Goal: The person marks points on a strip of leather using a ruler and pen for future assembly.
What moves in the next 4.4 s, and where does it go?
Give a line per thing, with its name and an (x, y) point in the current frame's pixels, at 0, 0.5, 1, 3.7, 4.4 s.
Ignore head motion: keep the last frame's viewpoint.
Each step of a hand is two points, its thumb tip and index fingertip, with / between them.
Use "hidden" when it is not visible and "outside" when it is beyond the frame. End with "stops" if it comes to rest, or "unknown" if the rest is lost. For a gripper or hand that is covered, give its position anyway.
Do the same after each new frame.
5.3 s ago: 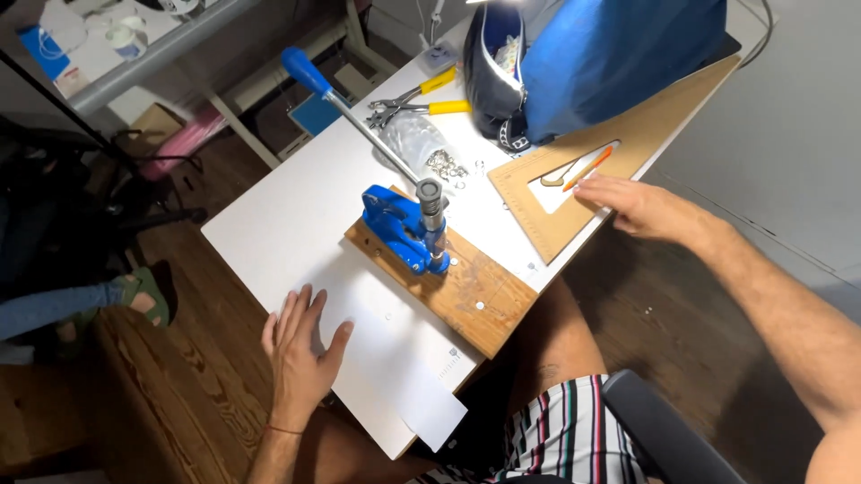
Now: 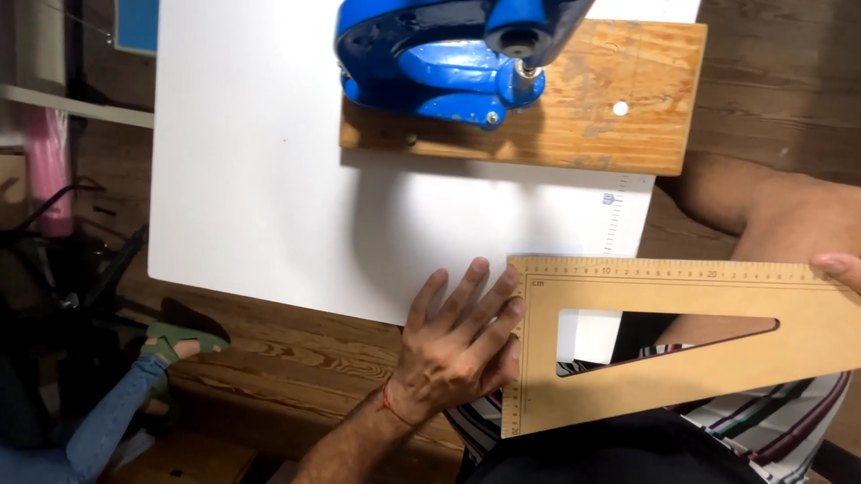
wooden set square ruler: (686, 298) (692, 297) (663, 293) (719, 344) (717, 326)
orange and tan pen: hidden outside (844, 176) (852, 264) hidden
left hand: (515, 338)/(524, 291) (522, 345)/(522, 298) (484, 345)/(495, 298) (551, 389)/(558, 336) (552, 371)/(550, 321)

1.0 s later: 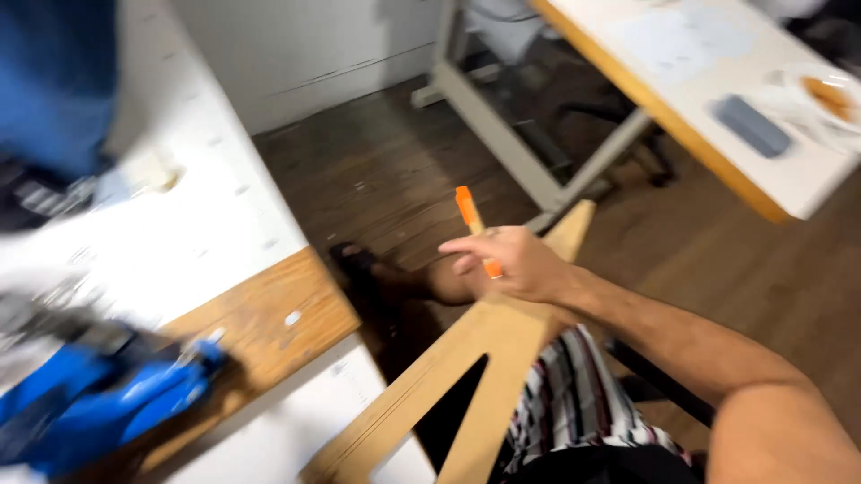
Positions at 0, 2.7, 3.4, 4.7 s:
wooden set square ruler: (451, 356) (536, 356) (483, 358) (480, 362)
orange and tan pen: (479, 233) (583, 246) hidden (439, 304)
left hand: (385, 483)/(364, 438) outside/(408, 438) (419, 469)/(400, 429) (415, 472)/(396, 432)
right hand: (469, 272)/(450, 248) (581, 272)/(587, 277) (553, 260)/(557, 257) (446, 326)/(426, 299)

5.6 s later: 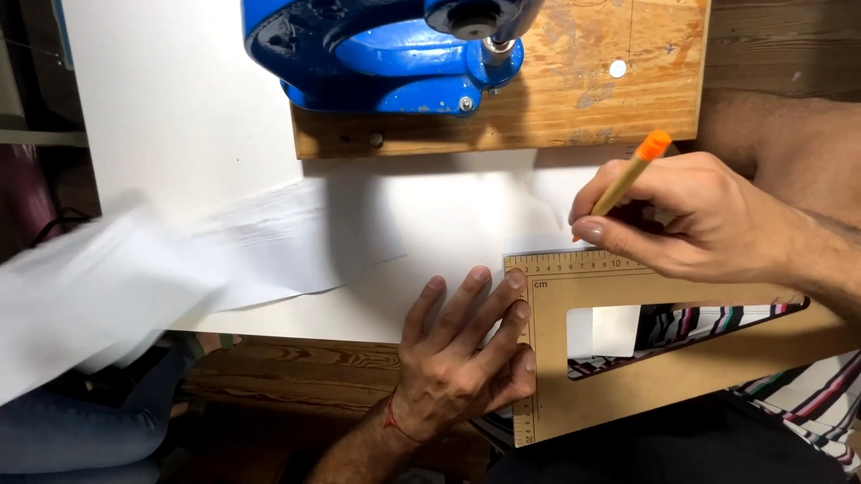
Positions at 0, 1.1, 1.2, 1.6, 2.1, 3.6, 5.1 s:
wooden set square ruler: (686, 292) (685, 290) (685, 290) (684, 289) (687, 299) (682, 297) (668, 290)
orange and tan pen: (620, 186) (631, 214) (632, 214) (637, 208) (642, 216) (634, 225) (624, 214)
right hand: (593, 240)/(584, 229) (589, 257)/(572, 252) (591, 257)/(572, 252) (594, 254)/(576, 252) (594, 260)/(578, 258) (588, 262)/(574, 256) (581, 255)/(567, 254)

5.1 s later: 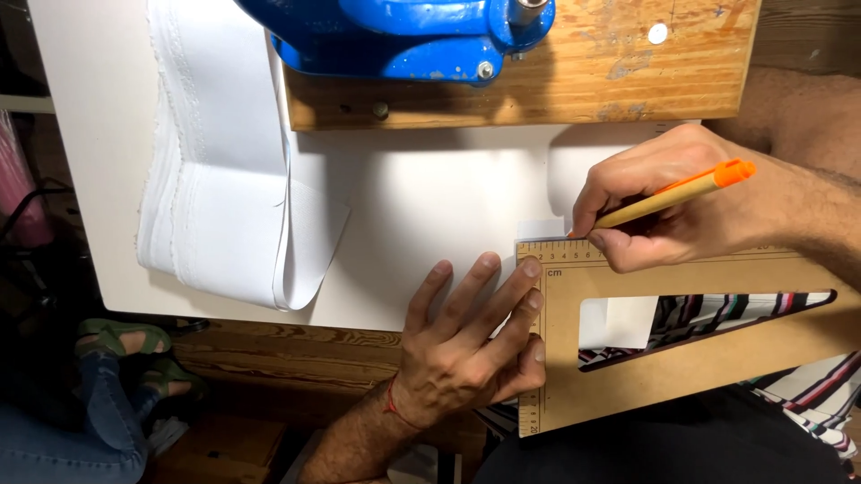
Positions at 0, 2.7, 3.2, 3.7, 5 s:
wooden set square ruler: (700, 282) hidden (689, 247) (666, 299) (690, 260)
orange and tan pen: (663, 199) hidden hidden (794, 318) hidden
flat white strip: (595, 319) (546, 254) (603, 234) stops
folded white fabric: (225, 163) (225, 163) (225, 163) (385, 182) (367, 115)
left hand: (536, 339)/(537, 295) (554, 395)/(512, 317) (504, 459)/(469, 337) (414, 238)/(343, 210) (441, 345)/(422, 290)

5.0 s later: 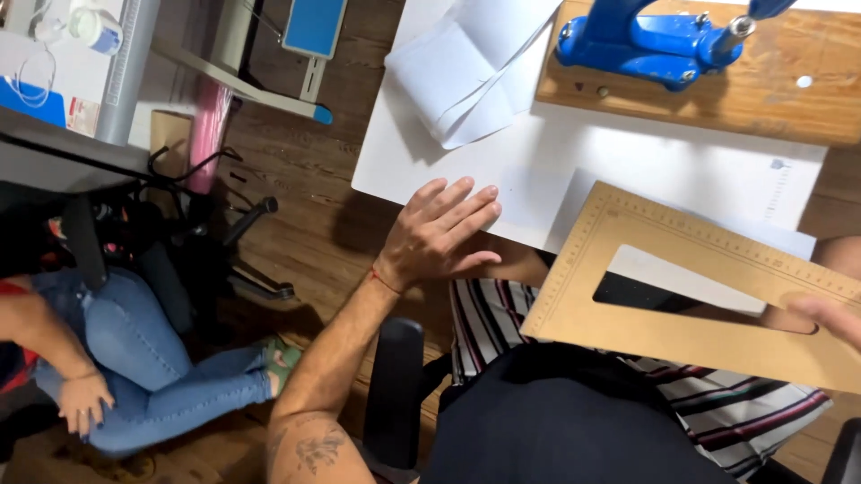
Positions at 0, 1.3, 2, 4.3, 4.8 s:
wooden set square ruler: (740, 276) (662, 249) (661, 224) (620, 214) (627, 217)
orange and tan pen: hidden (818, 192) (743, 217) hidden hidden
left hand: (504, 257)/(500, 203) (476, 274)/(499, 216) (521, 300)/(532, 214) (563, 305)/(580, 252) (567, 307)/(586, 256)
right hand: (828, 309)/(821, 312) (708, 312)/(757, 228) (711, 281)/(716, 195) unknown

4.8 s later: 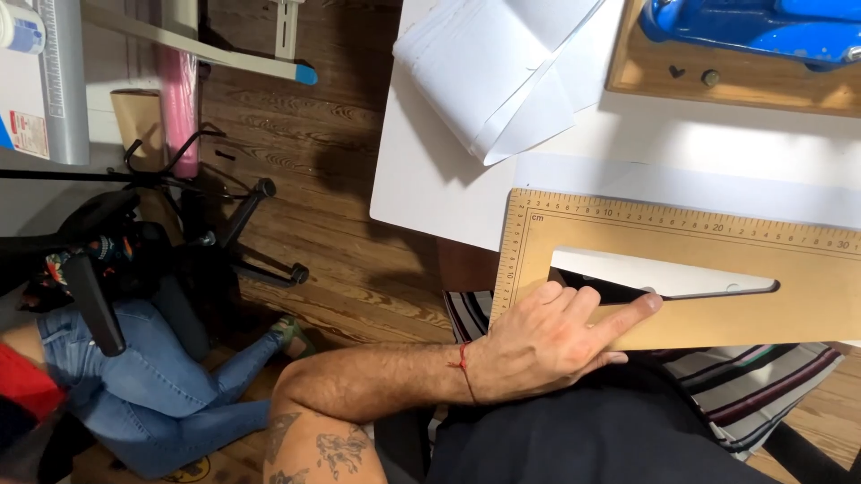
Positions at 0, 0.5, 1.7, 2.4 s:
wooden set square ruler: (706, 251) (732, 252) (728, 263) (752, 269)
left hand: (628, 353)/(652, 294) (637, 348)/(667, 285) (627, 357)/(657, 296) (650, 371)/(684, 307)

